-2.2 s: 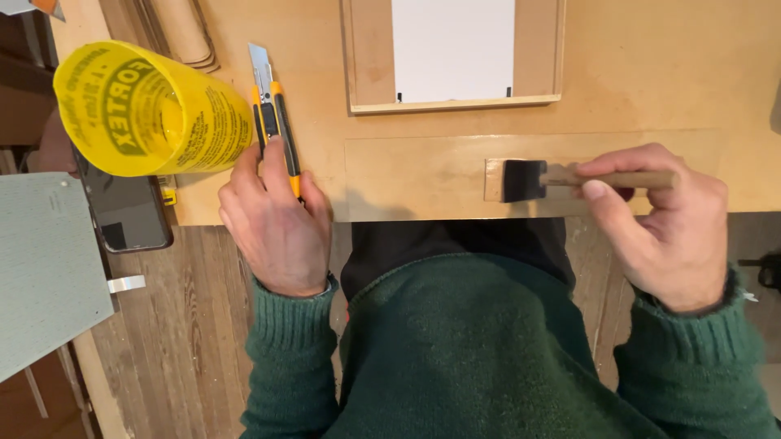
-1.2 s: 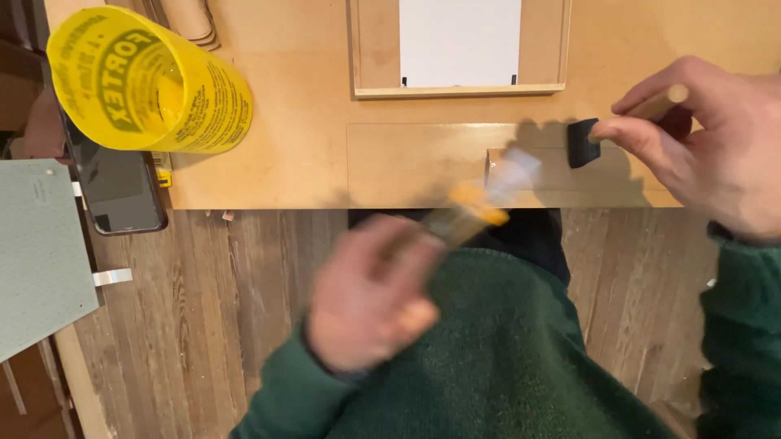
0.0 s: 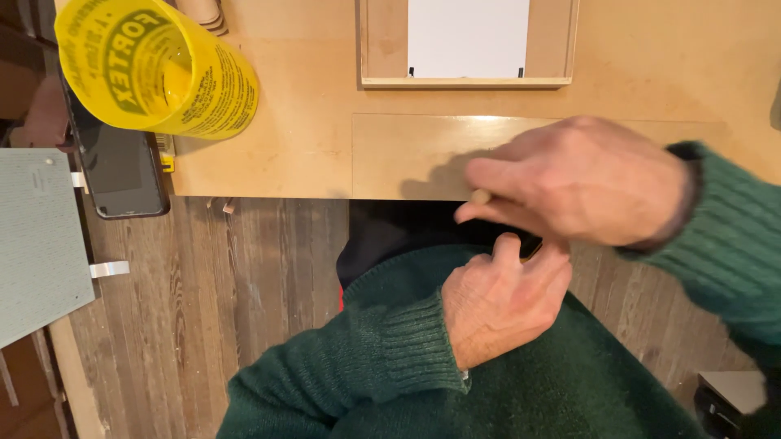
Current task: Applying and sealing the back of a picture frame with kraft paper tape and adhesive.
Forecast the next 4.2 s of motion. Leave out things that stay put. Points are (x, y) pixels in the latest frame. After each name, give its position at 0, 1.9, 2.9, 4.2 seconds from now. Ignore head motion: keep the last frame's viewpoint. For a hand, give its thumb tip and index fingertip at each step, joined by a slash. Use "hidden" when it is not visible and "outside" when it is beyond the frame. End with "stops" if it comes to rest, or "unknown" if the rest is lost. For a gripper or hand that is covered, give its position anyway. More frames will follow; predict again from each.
black foam brush with wooden handle: (486, 193) (695, 169) (780, 175) (149, 94)
yellow and black utility knife: (527, 250) (479, 210) (468, 216) (302, 131)
left hand: (542, 280)/(535, 264) (448, 271)/(464, 220) (447, 274)/(469, 228) (307, 183)/(283, 143)
right hand: (475, 218)/(507, 188) (747, 171)/(730, 180) outside (192, 104)/(199, 86)

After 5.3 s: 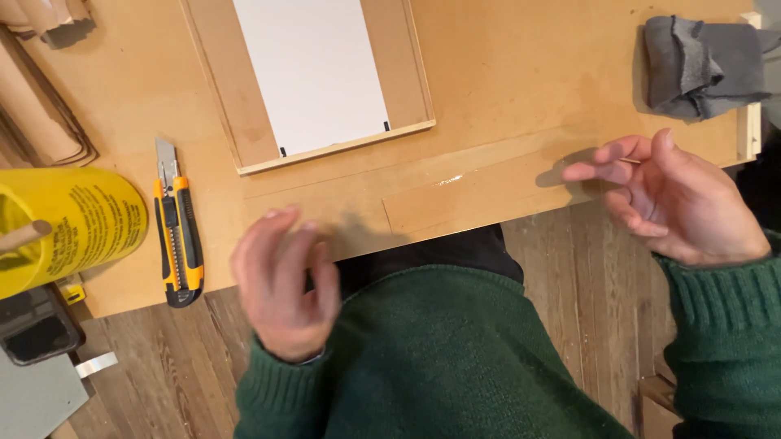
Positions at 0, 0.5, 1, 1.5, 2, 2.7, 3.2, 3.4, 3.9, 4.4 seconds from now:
strip of brown kraft paper tape: (473, 195) (473, 195) (473, 195) (470, 192) (476, 193) (319, 146) (305, 128) (323, 136) stops
left hand: (315, 242)/(309, 225) (348, 247)/(352, 227) (351, 251)/(354, 229) (350, 252)/(353, 230) (353, 256)/(361, 230) (305, 253)/(288, 242) (207, 184)/(202, 185) (216, 177)/(212, 180) (235, 175)/(227, 182) (231, 174)/(216, 182)
right hand: (664, 128)/(607, 163) (623, 160)/(597, 163) (588, 171)/(583, 155) (584, 172)/(557, 163) (584, 165)/(572, 162) (413, 119)/(417, 95) (441, 80)/(444, 82) (443, 85)/(444, 88) (426, 85)/(431, 86) (428, 87)/(432, 87)

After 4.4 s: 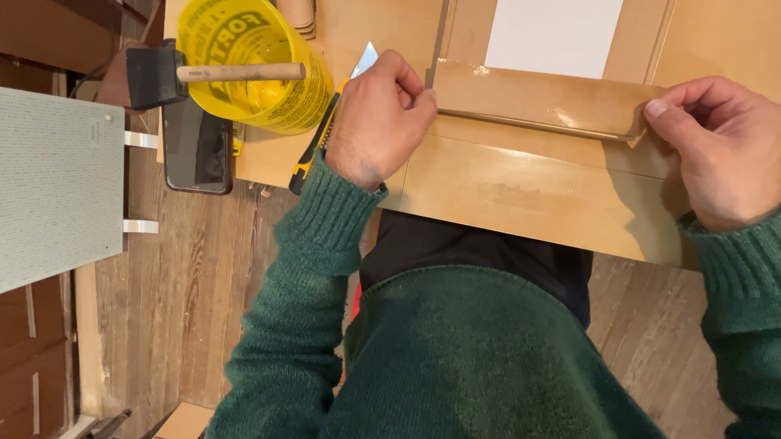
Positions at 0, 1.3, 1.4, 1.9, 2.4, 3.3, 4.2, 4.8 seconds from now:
right hand: (657, 103)/(660, 104) (666, 106)/(670, 105) (666, 105)/(670, 104) (665, 102)/(670, 101) (666, 105)/(673, 103) (670, 107)/(679, 108) (672, 112)/(679, 111) (674, 105)/(677, 111)

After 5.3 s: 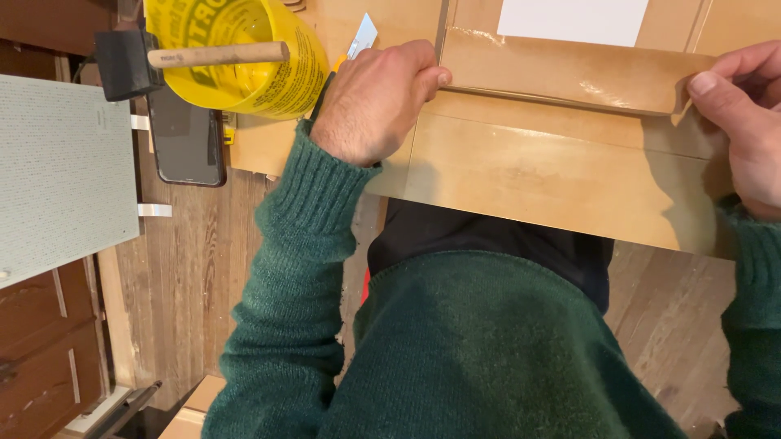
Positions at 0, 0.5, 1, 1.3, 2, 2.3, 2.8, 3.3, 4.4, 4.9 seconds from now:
strip of brown kraft paper tape: (570, 73) (571, 75) (569, 74) (566, 69) (568, 73) (569, 73) (563, 75) (553, 81) (535, 86) (527, 90)
left hand: (446, 71)/(420, 81) (444, 71)/(420, 82) (441, 71)/(420, 81) (436, 70)/(421, 78) (582, 210)/(556, 98) (563, 203)/(526, 94) (526, 190)/(491, 92) (535, 201)/(505, 107) (650, 240)/(665, 143) (637, 291)/(611, 243)
right hand: (704, 80)/(711, 80) (704, 83)/(710, 91) (701, 83)/(707, 91) (699, 79)/(706, 82) (701, 88)/(713, 86) (702, 89)/(717, 88) (699, 84)/(710, 86) (693, 90)/(700, 87) (686, 97)/(691, 95) (719, 81)/(724, 84)

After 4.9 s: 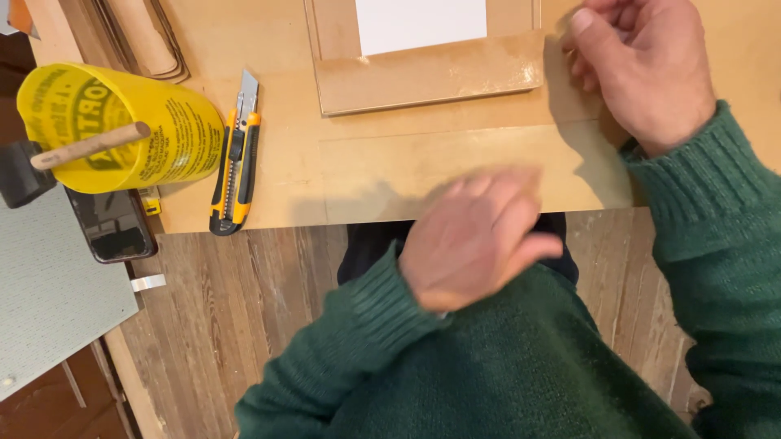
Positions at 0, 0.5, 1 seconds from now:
left hand: (552, 256)/(518, 214) (433, 256)/(406, 267) (424, 237)/(401, 254)
right hand: (572, 30)/(580, 31) (539, 42)/(578, 45) (546, 105)/(601, 7)

